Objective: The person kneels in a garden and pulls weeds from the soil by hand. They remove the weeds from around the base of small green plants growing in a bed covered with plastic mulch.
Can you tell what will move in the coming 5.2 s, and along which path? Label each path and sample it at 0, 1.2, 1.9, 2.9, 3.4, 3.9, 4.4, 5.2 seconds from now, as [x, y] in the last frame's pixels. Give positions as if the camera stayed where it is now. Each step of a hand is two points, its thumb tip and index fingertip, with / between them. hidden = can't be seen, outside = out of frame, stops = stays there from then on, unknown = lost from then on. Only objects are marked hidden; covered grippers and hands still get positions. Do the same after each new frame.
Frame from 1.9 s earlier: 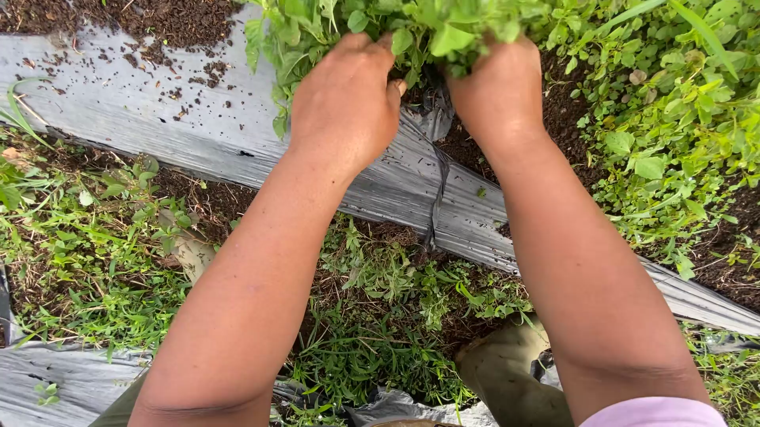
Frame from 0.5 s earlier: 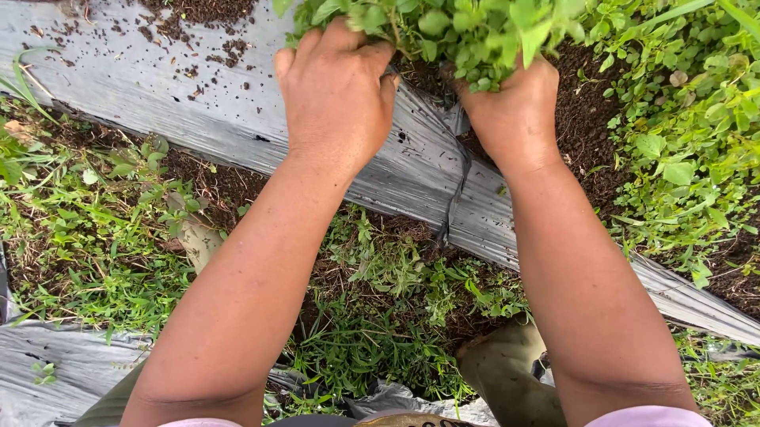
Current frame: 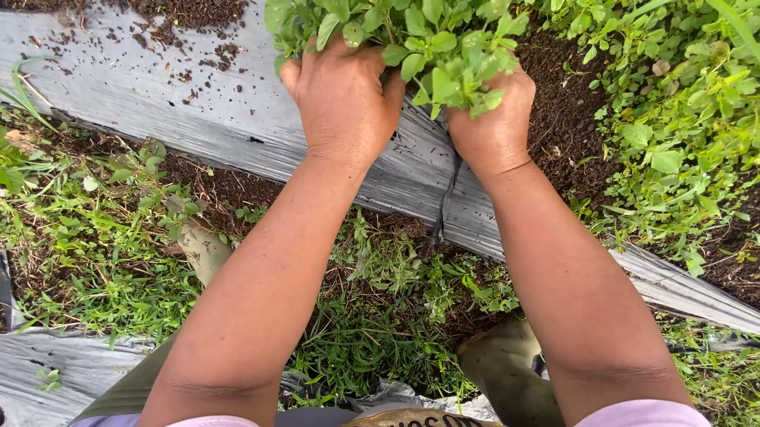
large bunch of leafy weeds with roots: [457, 53] [441, 21] [468, 43] [545, 43] [444, 33] [456, 31] [529, 47] [482, 42]
left hand: [396, 85]/[387, 71] [390, 58]/[385, 56] [390, 38]/[366, 44] [342, 87]/[342, 81] [357, 65]/[378, 31] [366, 51]/[383, 28] [367, 57]/[361, 48] [402, 2]/outside
right hand: [453, 76]/[450, 77] [434, 72]/[461, 54] [464, 105]/[473, 84] [489, 60]/[554, 61] [410, 102]/[414, 77] [411, 50]/[439, 31] [448, 73]/[463, 71] [466, 39]/[463, 24]

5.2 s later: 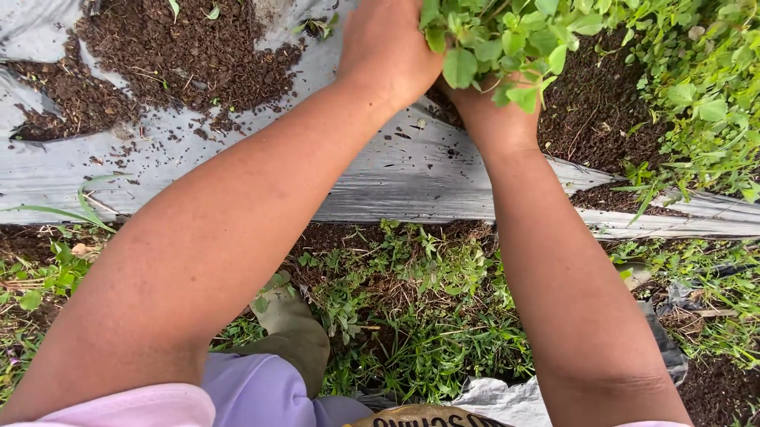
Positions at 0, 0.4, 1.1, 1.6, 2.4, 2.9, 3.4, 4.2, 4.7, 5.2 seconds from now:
large bunch of leafy weeds with roots: [505, 42] [494, 42] [480, 39] [482, 44] [478, 49] [465, 37] [565, 57] [570, 34] [499, 30] [504, 16]
left hand: [439, 32]/[433, 26] [437, 39]/[436, 37] [416, 58]/[395, 43] [429, 50]/[406, 42] [431, 64]/[425, 34] [428, 48]/[424, 36] [410, 67]/[429, 43] [455, 26]/[447, 10] [429, 15]/[419, 15] [428, 3]/[414, 10]
right hand: [490, 43]/[480, 30] [507, 65]/[504, 34] [447, 59]/[463, 35] [459, 90]/[450, 49] [451, 75]/[453, 60] [451, 74]/[451, 70] [509, 71]/[524, 59] [496, 56]/[543, 28] [486, 36]/[495, 26] [459, 34]/[492, 15]

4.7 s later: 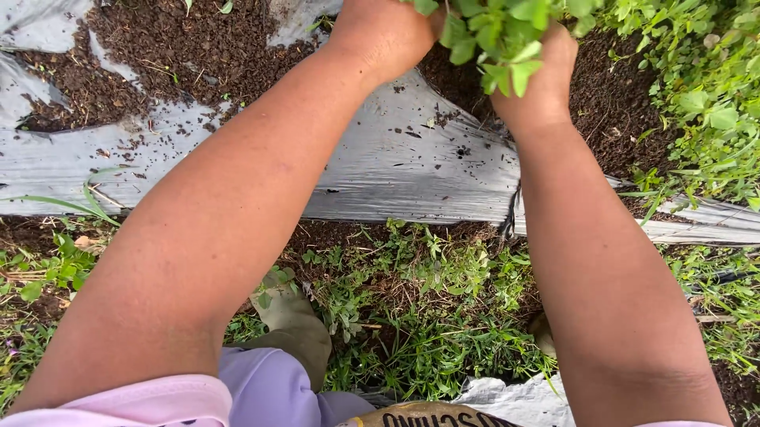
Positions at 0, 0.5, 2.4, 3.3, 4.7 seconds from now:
large bunch of leafy weeds with roots: [511, 30] [518, 16] [594, 27] outside [453, 7]
left hand: [441, 12]/[431, 13] [441, 1]/[427, 8] [404, 4]/outside [406, 10]/[406, 1] outside
right hand: [498, 35]/[507, 26] [471, 33]/[505, 15] [528, 49]/[582, 58] outside/[470, 2] [453, 35]/[461, 23]

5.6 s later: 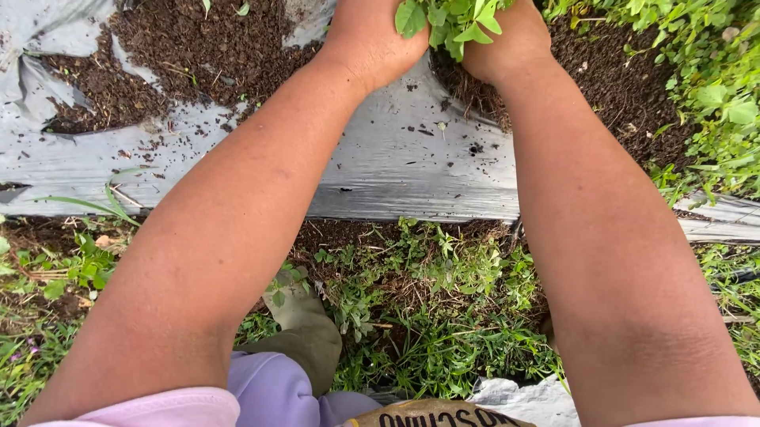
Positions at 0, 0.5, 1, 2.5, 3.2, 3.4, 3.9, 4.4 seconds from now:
large bunch of leafy weeds with roots: [463, 21] [482, 26] [601, 6] [534, 246] stops
left hand: [420, 24]/[407, 28] [425, 28]/[401, 32] [419, 34]/outside [556, 42]/[508, 1] [556, 12]/[525, 3] [545, 17]/[535, 3] [574, 2]/outside [539, 3]/outside
right hand: [473, 34]/[473, 22] [476, 19]/[503, 5] [542, 1]/[560, 47] [623, 42]/[615, 33] [598, 62]/outside [600, 32]/[604, 2] outside/[700, 9] outside

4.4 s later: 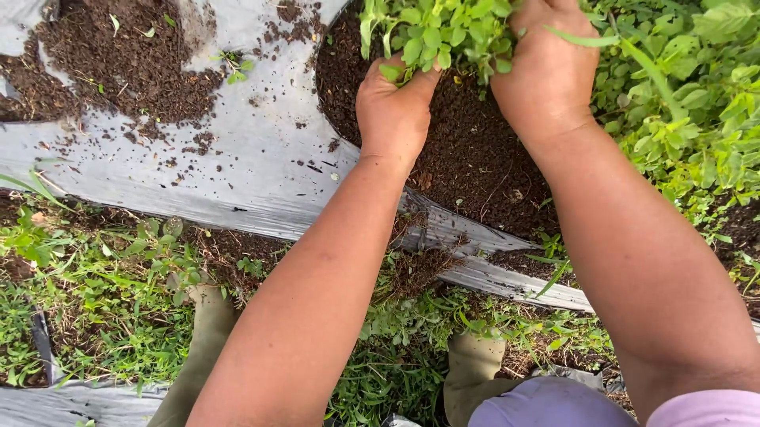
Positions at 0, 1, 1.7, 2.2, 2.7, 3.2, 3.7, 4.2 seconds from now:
bunch of small-leaved green weeds: [469, 30] [432, 44] [411, 56] [462, 67] [435, 34] [403, 23] [557, 2] [370, 25]
left hand: [440, 56]/[431, 45] [423, 78]/[415, 76] [409, 86]/[413, 76] [398, 95]/[408, 62] [389, 81]/[381, 34] [359, 80]/[364, 49] [393, 48]/outside [350, 66]/[365, 39]
right hand: [517, 49]/[524, 44] [483, 63]/[475, 44] [446, 83]/[443, 59] [496, 89]/[499, 98] [446, 95]/[479, 23] [432, 26]/[436, 21] outside [412, 20]/outside

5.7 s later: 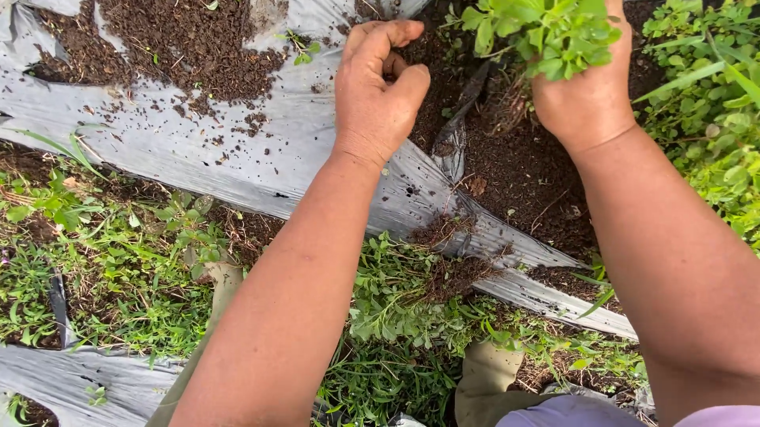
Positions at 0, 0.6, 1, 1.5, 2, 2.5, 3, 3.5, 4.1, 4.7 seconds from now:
bunch of small-leaved green weeds: [546, 38] [605, 17] [458, 51] [468, 40] [426, 77] [571, 17] [501, 56] [354, 260] [362, 237] [362, 237]
left hand: [415, 70]/[420, 34] [408, 93]/[388, 109] [398, 100]/[383, 103] [399, 93]/[379, 104] [394, 101]/[379, 104] [323, 38]/[314, 20] [310, 64]/[303, 59] [416, 122]/[419, 118] outside outside
right hand: [554, 30]/[546, 9] outside [516, 69]/[508, 51] [502, 61]/[515, 45] [480, 98]/[450, 47] [595, 81]/[604, 55] [540, 135]/[544, 100] [396, 306]/[398, 225] outside outside

